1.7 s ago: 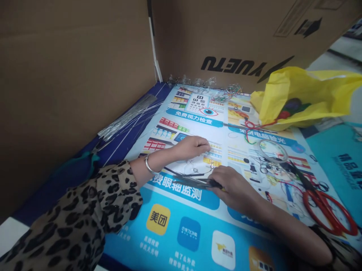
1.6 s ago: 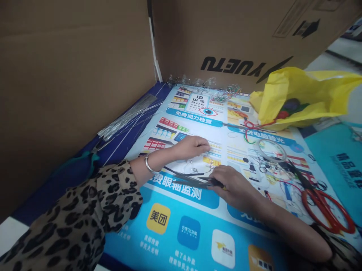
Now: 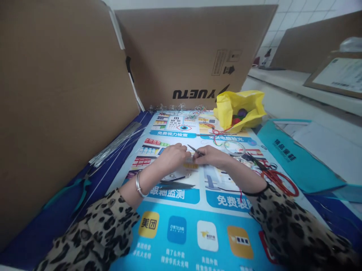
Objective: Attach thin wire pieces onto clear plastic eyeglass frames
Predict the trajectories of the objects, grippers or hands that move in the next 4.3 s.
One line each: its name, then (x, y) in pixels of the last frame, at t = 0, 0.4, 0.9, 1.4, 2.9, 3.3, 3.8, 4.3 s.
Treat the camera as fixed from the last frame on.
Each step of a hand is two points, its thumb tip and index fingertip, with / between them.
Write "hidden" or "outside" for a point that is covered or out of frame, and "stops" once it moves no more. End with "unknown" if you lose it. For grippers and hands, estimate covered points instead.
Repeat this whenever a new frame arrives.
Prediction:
dark pointed pliers: (196, 152) (194, 149) (193, 149) (198, 145) (197, 146) (198, 152) (194, 156) (193, 157)
small thin wire piece: (191, 157) (187, 153) (186, 154) (187, 152) (186, 152) (186, 150) (187, 155) (187, 156)
left hand: (184, 158)/(185, 159) (180, 154)/(181, 157) (179, 155)/(182, 158) (184, 152)/(185, 153) (187, 149)/(185, 150) (179, 144)/(176, 146) (181, 147)/(178, 148) (183, 148)/(179, 149)
right hand: (196, 163)/(195, 162) (193, 157)/(191, 157) (192, 157)/(191, 157) (188, 151)/(192, 151) (187, 149)/(189, 151) (194, 153)/(194, 152) (199, 154)/(197, 152) (198, 154)/(195, 152)

